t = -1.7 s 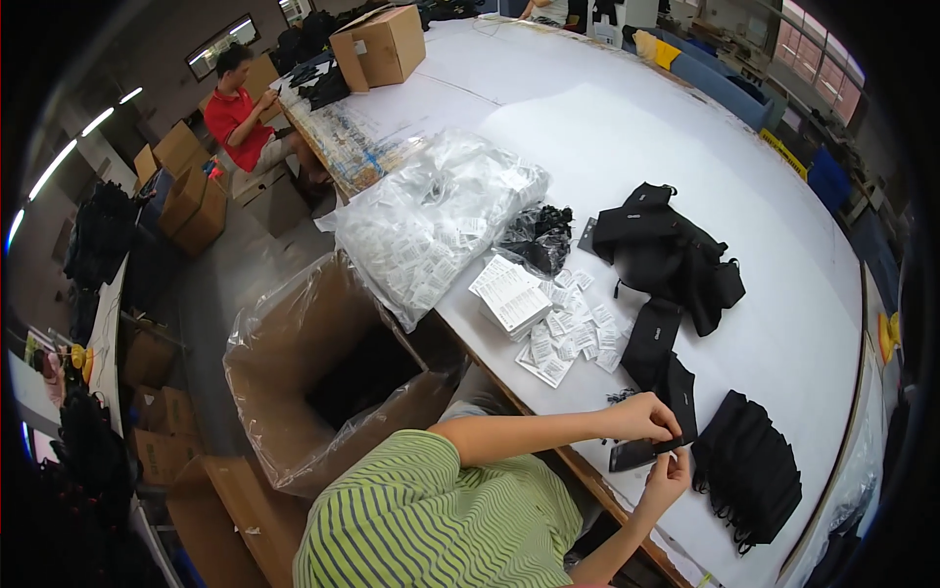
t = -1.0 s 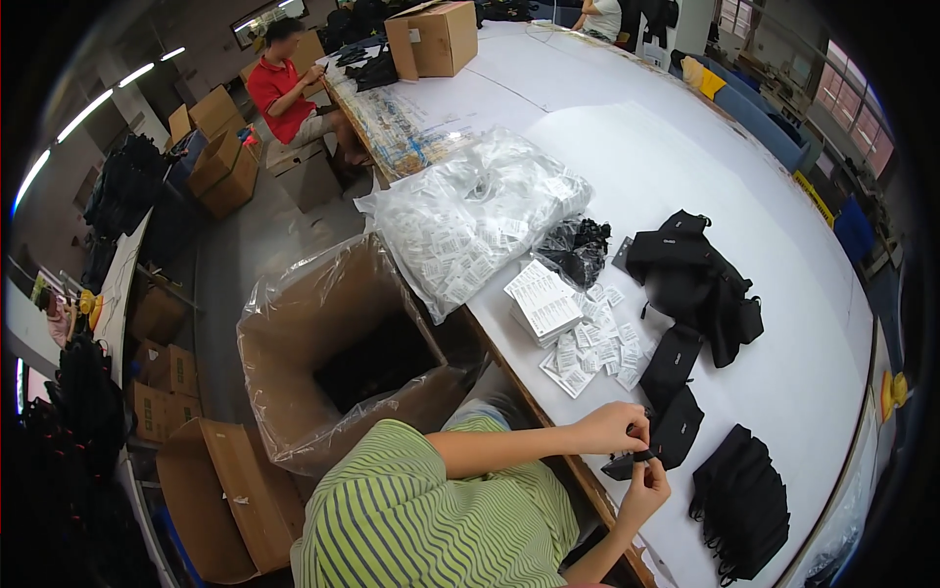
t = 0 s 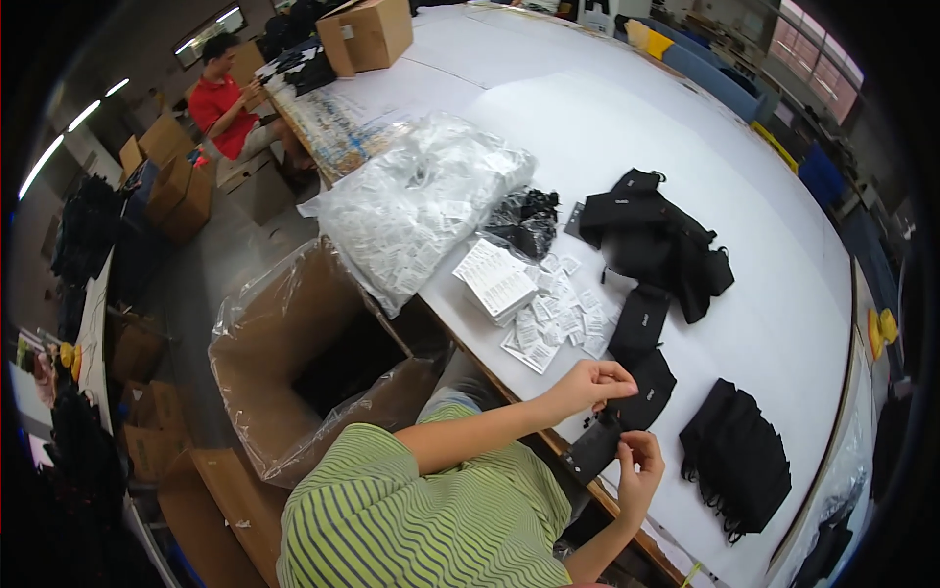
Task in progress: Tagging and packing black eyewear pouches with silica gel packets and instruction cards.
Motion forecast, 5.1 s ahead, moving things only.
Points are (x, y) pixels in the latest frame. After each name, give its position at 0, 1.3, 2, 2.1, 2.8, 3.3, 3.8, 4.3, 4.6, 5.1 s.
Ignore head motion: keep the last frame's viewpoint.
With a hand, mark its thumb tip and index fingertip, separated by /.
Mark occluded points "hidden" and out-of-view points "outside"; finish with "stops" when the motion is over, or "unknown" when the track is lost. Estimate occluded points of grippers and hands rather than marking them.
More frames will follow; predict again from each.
black zippered pouch: (648, 390) (649, 402) (645, 399) (645, 399) (641, 396) (642, 397) (643, 397) (641, 407) (646, 414) (623, 450)
black hang tag with white card: (592, 451) (601, 431) (577, 436) (576, 437) (581, 438) (600, 432) (599, 445) hidden hidden hidden
left hand: (632, 392)/(630, 396) (618, 400)/(619, 398) (619, 400)/(620, 399) (619, 403)/(620, 401) (602, 422)/(601, 418) (598, 424)/(592, 421) (598, 430)/(594, 427) (582, 504)/(585, 499) (583, 517)/(590, 511) (600, 440)/(622, 435)
right hand: (621, 444)/(624, 441) (568, 455)/(571, 447) (576, 424)/(584, 422) (578, 423)/(583, 421) (618, 426)/(613, 419) (613, 426)/(608, 420) (615, 429)/(612, 427) (622, 427)/(633, 419) (619, 433)/(639, 423) (637, 466)/(644, 454)

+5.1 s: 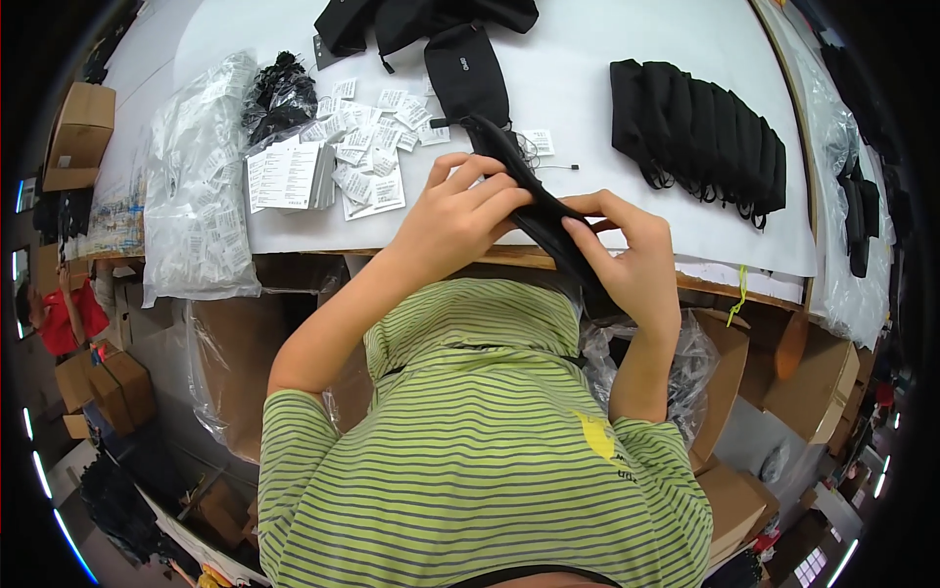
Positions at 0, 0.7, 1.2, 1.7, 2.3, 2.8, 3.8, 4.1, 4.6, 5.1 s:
black zippered pouch: (540, 213) (507, 196) (451, 241) (451, 281) (473, 302) (480, 296) (500, 305) (505, 268) (494, 279) (492, 253)
black hang tag with white card: hidden hidden (616, 237) (629, 245) (537, 186) (563, 171) (555, 197) (508, 200) hidden hidden
left hand: (509, 219)/(524, 197) (467, 209)/(462, 196) (424, 257)/(421, 232) (434, 308)/(426, 297) (455, 329)/(448, 319) (459, 332)/(458, 315) (473, 341)/(468, 317) (474, 293)/(473, 267) (480, 286)/(473, 269) (437, 133)/(431, 122)
right hand: (572, 220)/(569, 201) (546, 261)/(559, 200) (598, 242)/(604, 212) (640, 257)/(631, 235) (552, 184)/(536, 201) (578, 170)/(572, 198) (573, 186)/(548, 199) (537, 200)/(533, 208) (503, 277)/(517, 271) (532, 290)/(540, 275)

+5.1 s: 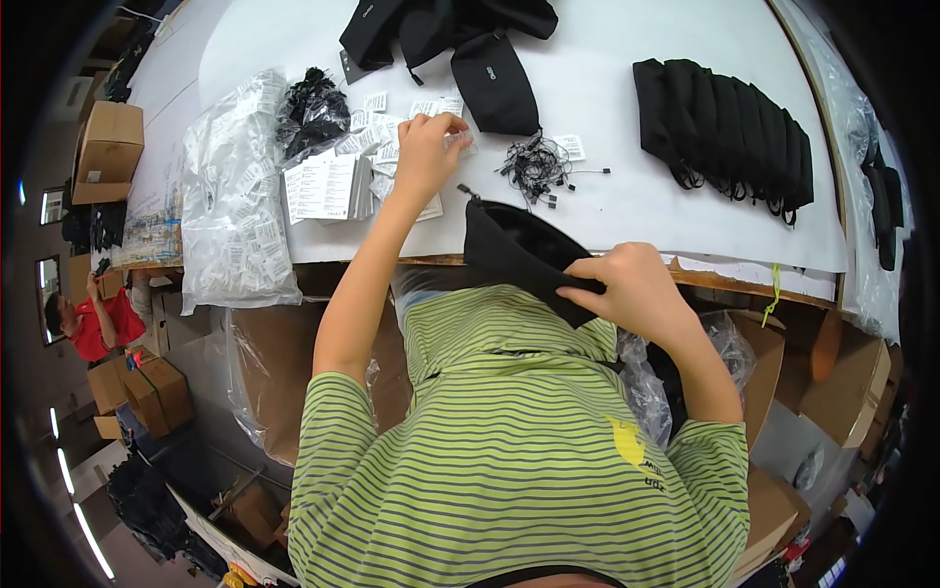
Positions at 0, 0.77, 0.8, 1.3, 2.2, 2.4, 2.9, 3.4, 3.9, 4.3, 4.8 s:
black zippered pouch: (529, 259) (485, 195) (485, 195) (527, 245) (516, 281) (495, 242) (458, 232) (486, 204) (515, 260) (519, 301) (548, 300)
left hand: (469, 142)/(463, 132) (480, 199)/(475, 174) (477, 197)/(471, 174) (537, 244)/(527, 204) (523, 204)/(532, 188) (474, 141)/(490, 138) (433, 120)/(448, 113) (418, 132)/(440, 131) (440, 223)/(443, 180) (489, 302)/(499, 262) (474, 313)/(507, 288)
right hand: (569, 294)/(576, 279) (560, 213)/(564, 228) (573, 208)/(572, 232) (578, 164)/(577, 146) (553, 214)/(564, 210) (527, 256)/(540, 248) (504, 288)/(514, 280) (526, 306)/(507, 254) (576, 247)/(562, 206) (583, 306)/(561, 269) (613, 322)/(591, 290)

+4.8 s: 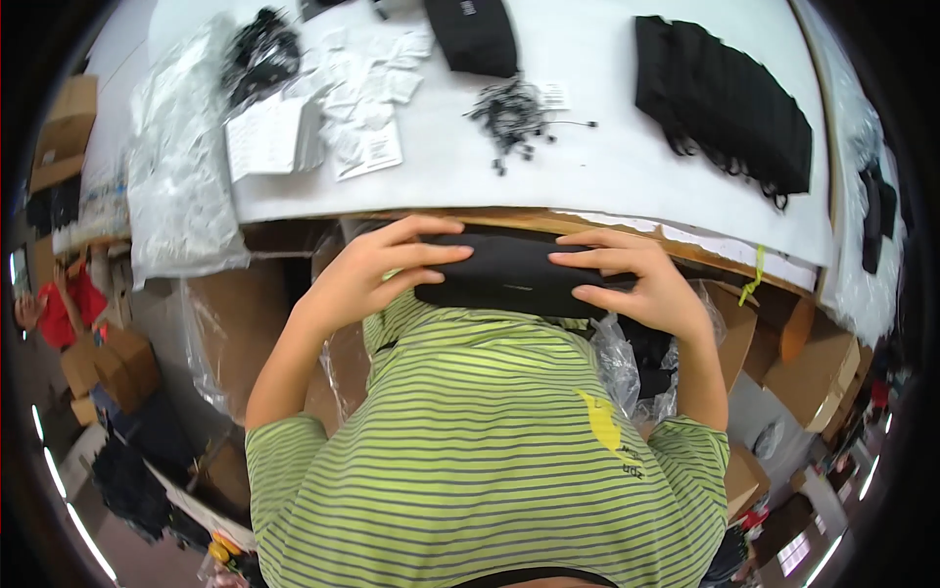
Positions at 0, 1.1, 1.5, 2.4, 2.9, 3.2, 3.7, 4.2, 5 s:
black zippered pouch: (514, 273) (791, 157) (789, 158) (803, 158) stops
black hang tag with white card: hidden hidden hidden (264, 144) (265, 151) (256, 151) (286, 131) (505, 206) (522, 245)
thin black tag string: (576, 122) (576, 122) (576, 122) (576, 122) (569, 129) (621, 162) (627, 166) (552, 180) (540, 189)
left hand: (429, 279)/(466, 252) (276, 172)/(255, 142) (282, 171)/(257, 142) (255, 162)/(248, 167) (269, 154)/(254, 142) (264, 153)/(252, 142) (281, 134)/(270, 122) (503, 200)/(505, 155) (517, 204)/(525, 187)
right hand: (585, 293)/(562, 257) (791, 168)/(808, 167) (770, 170)/(810, 169) (761, 162)/(794, 151) (582, 134)/(591, 130) (660, 173)/(667, 169) (594, 154)/(603, 151) (552, 188)/(558, 186) (537, 197)/(537, 202)

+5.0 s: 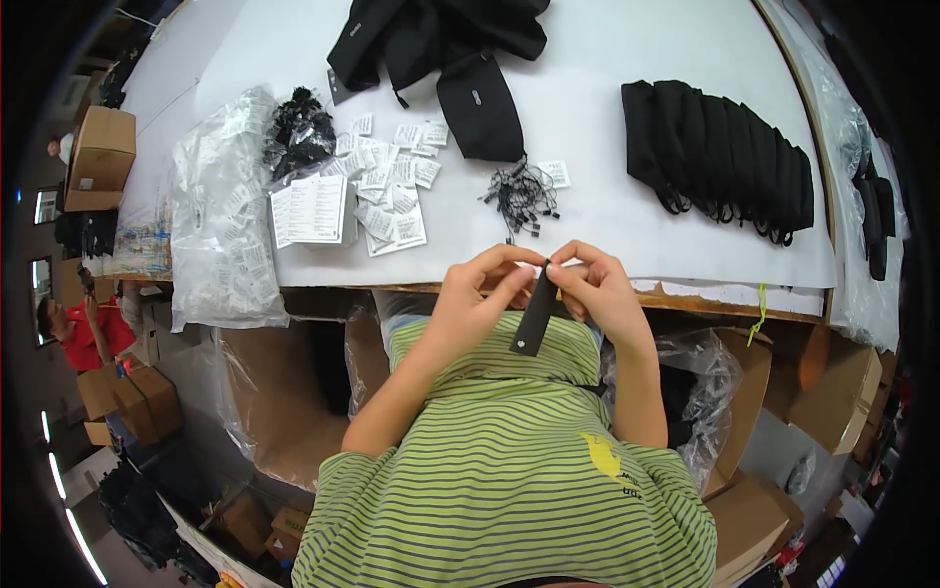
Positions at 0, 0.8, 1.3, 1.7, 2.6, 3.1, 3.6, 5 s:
black zippered pouch: (479, 109) (470, 113) (469, 165) (467, 188) (472, 200) (458, 206) (462, 210) (494, 268)
black hang tag with white card: (536, 312) (582, 294) (527, 190) (486, 232) (498, 256) (505, 270) (513, 248) hidden
thin black tag string: (548, 263) (604, 257) hidden hidden hidden hidden hidden hidden
left hand: (530, 276)/(538, 260) (478, 54)/(469, 45) (451, 213)/(477, 190) (445, 247)/(452, 232) (445, 246)/(444, 240) (480, 264)/(487, 255) (502, 277)/(498, 278) (450, 258)/(478, 235)
right hand: (548, 269)/(549, 273) (611, 276)/(601, 282) (519, 208)/(520, 202) (472, 262)/(466, 260) (516, 264)/(525, 244) (523, 247)/(526, 248) (522, 259)/(519, 258) (514, 260)/(521, 258)

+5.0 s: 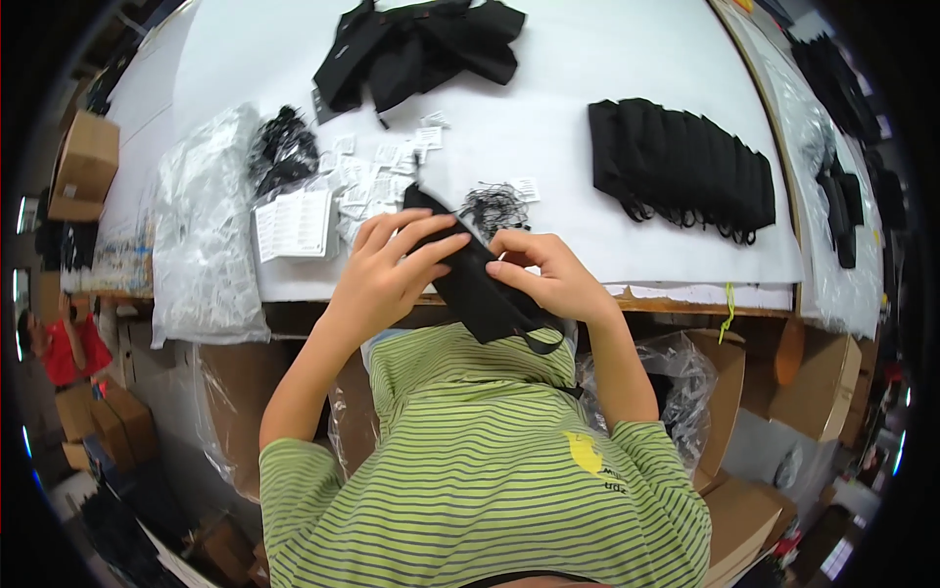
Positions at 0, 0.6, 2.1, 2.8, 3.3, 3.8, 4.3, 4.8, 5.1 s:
black zippered pouch: (473, 276) (471, 306) (481, 329) (500, 324) (477, 313) (487, 253) (495, 270) stops
white silica gel packet: hidden (409, 188) (409, 188) (409, 188) (406, 181) (453, 198) hidden hidden hidden
left hand: (431, 267)/(459, 243) (436, 319)/(453, 300) (442, 343)/(437, 328) (476, 340)/(482, 322) (408, 191)/(403, 174) (441, 204)/(439, 196) (472, 288)/(475, 268) (473, 289)/(492, 279) (472, 292)/(481, 280)
right hand: (492, 267)/(498, 266) (495, 301)/(501, 294) (618, 239)/(602, 244) (503, 329)/(518, 317) (518, 344)/(522, 325) (519, 287)/(519, 265) (527, 294)/(532, 279) (527, 291)/(529, 282) (533, 282)/(541, 280)

